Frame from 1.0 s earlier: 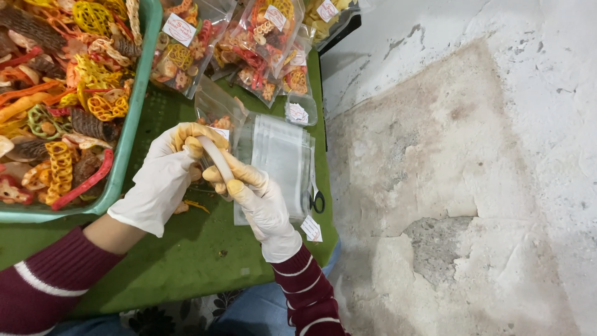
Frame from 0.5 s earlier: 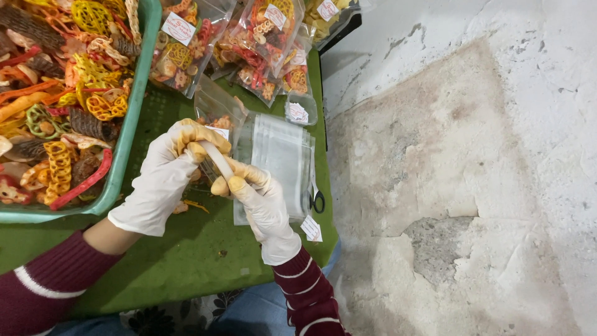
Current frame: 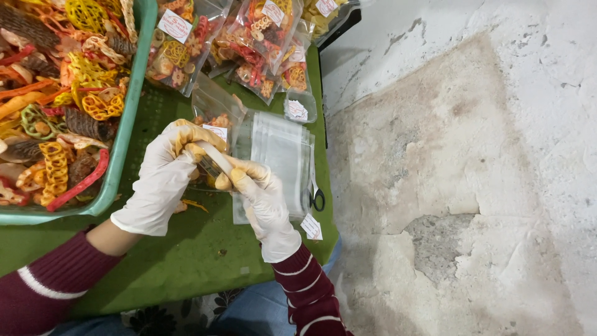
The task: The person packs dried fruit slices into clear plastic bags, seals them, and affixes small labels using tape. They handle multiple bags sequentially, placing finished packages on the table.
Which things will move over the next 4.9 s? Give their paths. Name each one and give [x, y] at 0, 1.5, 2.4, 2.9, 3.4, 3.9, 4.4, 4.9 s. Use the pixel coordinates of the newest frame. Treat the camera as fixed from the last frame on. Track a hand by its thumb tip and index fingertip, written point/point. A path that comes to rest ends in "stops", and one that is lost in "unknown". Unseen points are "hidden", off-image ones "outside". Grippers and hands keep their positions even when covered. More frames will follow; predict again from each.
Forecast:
roll of white tape: [214, 161] [253, 169] [245, 147] [229, 146] [230, 145] [246, 146] [250, 153] [232, 143]
left hand: [212, 137]/[220, 143] [242, 173]/[254, 181] [250, 179]/[245, 176] [238, 186]/[235, 174] [237, 184]/[234, 176] [244, 177]/[241, 173] [253, 178]/[248, 177] [241, 173]/[233, 182]
right hand: [233, 173]/[227, 159] [263, 169]/[290, 130] [257, 164]/[263, 140] [256, 159]/[240, 159] [254, 161]/[243, 160] [241, 168]/[241, 153] [233, 174]/[241, 151] [237, 171]/[256, 157]

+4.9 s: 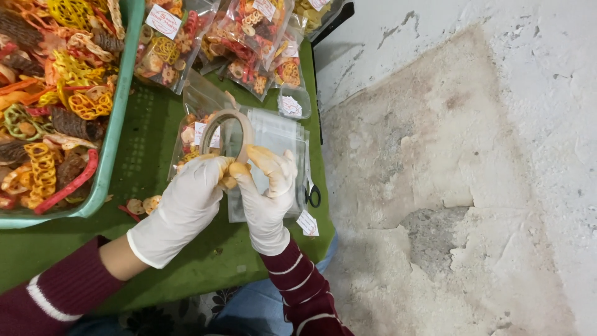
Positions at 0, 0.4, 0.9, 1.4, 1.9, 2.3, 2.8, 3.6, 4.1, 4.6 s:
roll of white tape: [226, 140] [216, 140] [219, 137] [206, 156] [209, 162] [211, 165] [209, 162] [208, 160] [214, 159] [202, 157]
left hand: [236, 170]/[229, 179] [237, 163]/[233, 168] [226, 151]/[223, 150] [210, 139]/[203, 145] [225, 149]/[213, 152] [225, 151]/[213, 154] [223, 154]/[216, 157] [212, 147]/[206, 153] [202, 134]/[203, 135] [169, 140]/[190, 136]
right hand: [232, 168]/[251, 154] [228, 164]/[240, 158] [231, 165]/[243, 158] [222, 165]/[215, 151] [230, 169]/[228, 177] [229, 168]/[226, 181] [226, 172]/[221, 169] [220, 172]/[211, 163] [218, 180]/[217, 164] [239, 182]/[229, 163]

